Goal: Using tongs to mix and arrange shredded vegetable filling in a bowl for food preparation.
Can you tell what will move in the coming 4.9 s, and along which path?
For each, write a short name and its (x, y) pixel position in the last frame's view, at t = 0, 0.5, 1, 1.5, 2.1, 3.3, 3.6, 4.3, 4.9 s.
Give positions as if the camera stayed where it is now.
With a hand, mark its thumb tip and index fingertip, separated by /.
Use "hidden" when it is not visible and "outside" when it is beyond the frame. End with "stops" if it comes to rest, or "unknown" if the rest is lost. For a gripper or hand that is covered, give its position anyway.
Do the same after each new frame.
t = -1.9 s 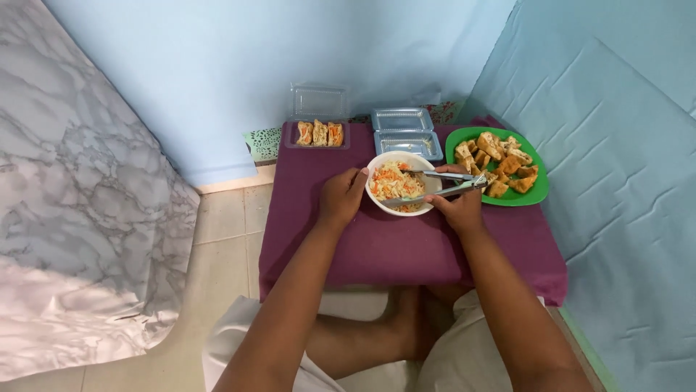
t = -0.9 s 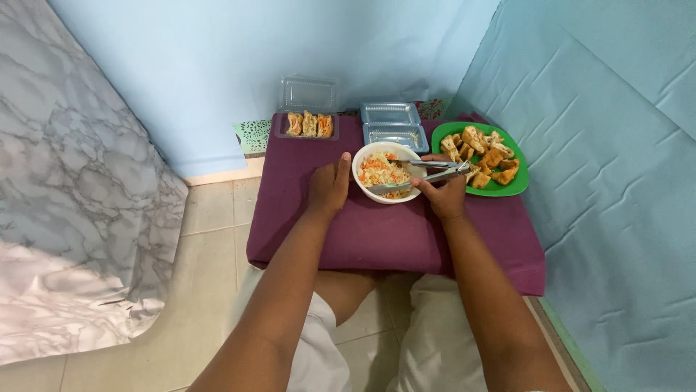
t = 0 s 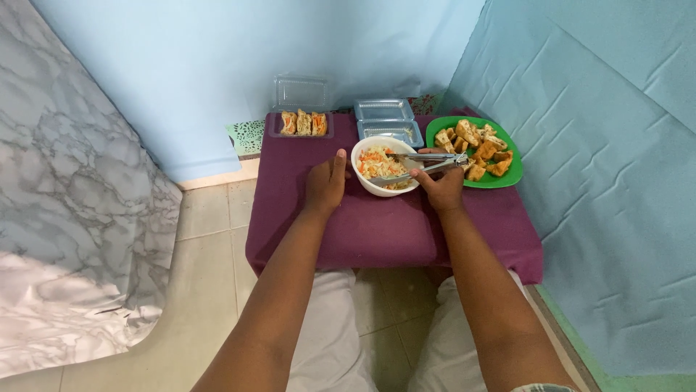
metal tongs: (427, 166) (426, 166) (422, 172) (418, 170) (417, 178) (416, 167) (418, 163) (418, 166) (418, 157)
left hand: (339, 152)/(350, 172) (338, 153)/(351, 172) (335, 153)/(348, 177) (350, 158)/(352, 177) (347, 163)/(355, 165) (364, 146)/(362, 163) (365, 142)/(362, 161) (361, 147)/(359, 163) (363, 147)/(364, 159)
right hand: (405, 170)/(418, 155) (405, 171)/(418, 156) (404, 180)/(416, 159) (403, 180)/(416, 155) (398, 189)/(416, 163) (401, 185)/(406, 153) (401, 182)/(407, 151) (402, 183)/(409, 153) (400, 171)/(406, 154)

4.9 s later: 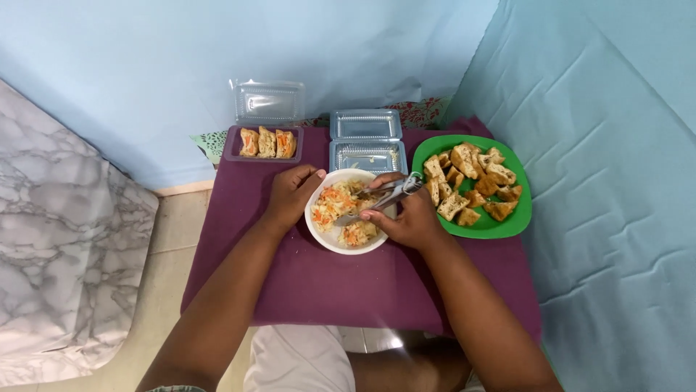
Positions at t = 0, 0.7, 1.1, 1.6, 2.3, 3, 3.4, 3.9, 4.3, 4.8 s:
metal tongs: (387, 197) (394, 208) (396, 199) (404, 199) (408, 199) (394, 208) (403, 208) (394, 217) (399, 215) (412, 210)
white bowl: (350, 211) (347, 216) (348, 216) (349, 218) (349, 226) (346, 242) stops
shredded vegetable filling: (343, 210) (341, 215) (341, 215) (344, 218) (342, 225) (340, 239) (340, 241) (339, 243) (339, 241) (339, 237)
left hand: (323, 175)/(325, 189) (320, 179)/(323, 190) (322, 190)/(329, 184) (320, 194)/(330, 187) (322, 195)/(333, 189) (325, 194)/(338, 188) (326, 194)/(340, 188) (331, 198)/(343, 191) stops
right hand: (362, 213)/(373, 191) (360, 228)/(369, 201) (370, 224)/(385, 183) (382, 219)/(393, 184) (386, 218)/(399, 187) (372, 231)/(376, 200) (382, 233)/(385, 201) (373, 247)/(374, 211) (379, 245)/(378, 213) (393, 240)/(396, 203)

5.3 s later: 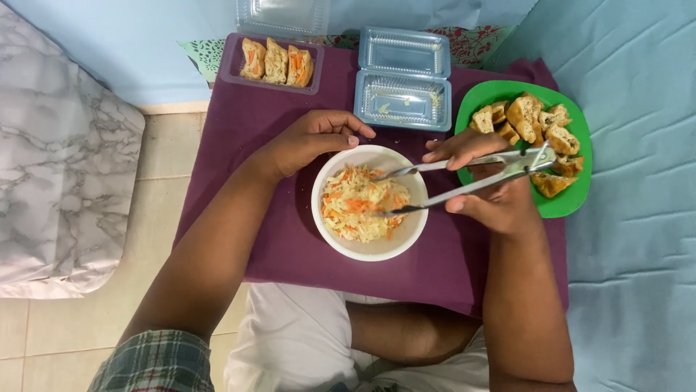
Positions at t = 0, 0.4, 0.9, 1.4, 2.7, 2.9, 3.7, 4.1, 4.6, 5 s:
metal tongs: (468, 176) (457, 181) (456, 186) (465, 183) (451, 181) (409, 195) (450, 183) (455, 181) (402, 201) (452, 179)
right hand: (441, 206)/(451, 167) (427, 206)/(435, 183) (427, 219)/(434, 178) (435, 225)/(445, 172) (422, 218)/(435, 168) (389, 224)/(400, 191) (420, 207)/(435, 182) (440, 204)/(460, 173) (389, 222)/(403, 201) (430, 205)/(446, 173)

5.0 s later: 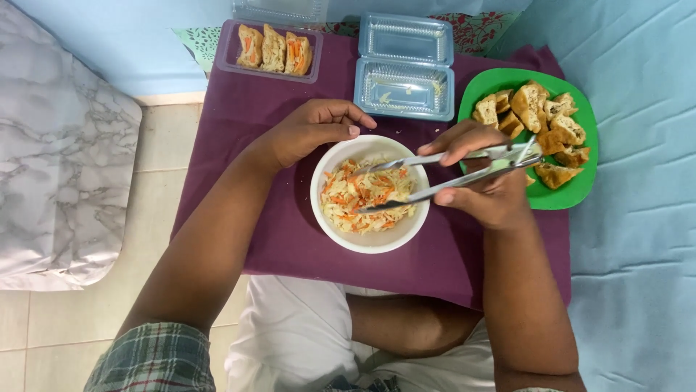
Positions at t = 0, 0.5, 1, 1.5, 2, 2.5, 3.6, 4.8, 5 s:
metal tongs: (455, 172) (454, 177) (436, 183) (457, 176) (449, 178) (440, 183) (460, 193) (462, 183) (464, 186)
right hand: (431, 198)/(448, 165) (427, 198)/(447, 178) (410, 222)/(422, 174) (434, 204)/(456, 170) (423, 199)/(446, 179) (411, 205)/(433, 185) (434, 227)/(449, 188) (442, 208)/(469, 183) (442, 219)/(464, 179)

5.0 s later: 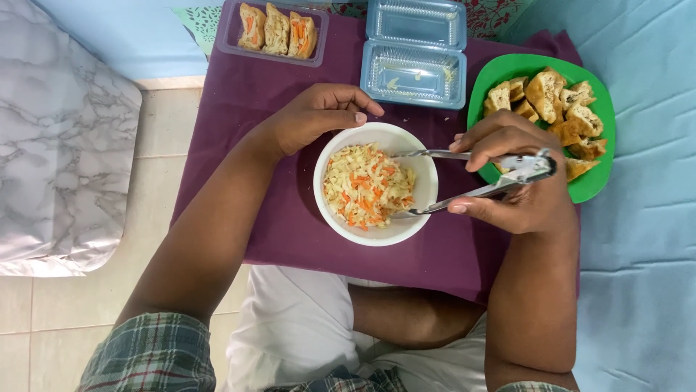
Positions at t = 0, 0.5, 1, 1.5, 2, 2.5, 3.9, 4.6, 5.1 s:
metal tongs: (473, 177) (470, 178) (447, 175) (430, 176) (459, 167) (471, 167) (464, 168) (463, 169) (469, 168)
right hand: (449, 211)/(473, 170) (446, 208)/(474, 173) (418, 195)/(446, 176) (409, 205)/(432, 167) (441, 198)/(465, 153) (448, 193)/(479, 161) (451, 210)/(470, 156) (449, 202)/(473, 162) (452, 190)/(480, 165)

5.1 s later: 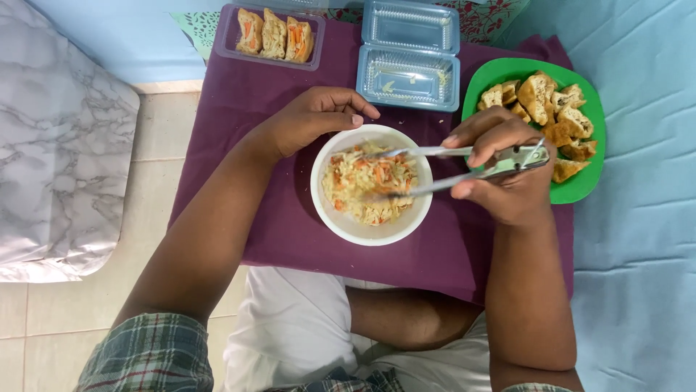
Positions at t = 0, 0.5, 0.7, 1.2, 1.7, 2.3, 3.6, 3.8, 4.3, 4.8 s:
metal tongs: (462, 168) (465, 170) (477, 165) (464, 171) (455, 174) (466, 172) (453, 172) (449, 170) (444, 161) (464, 155)
right hand: (447, 189)/(473, 165) (448, 194)/(477, 172) (464, 196)/(489, 157) (455, 196)/(484, 170) (446, 207)/(468, 176) (455, 200)/(482, 175) (435, 208)/(449, 160) (424, 214)/(429, 149) (407, 190)/(427, 155) (447, 179)/(469, 140)

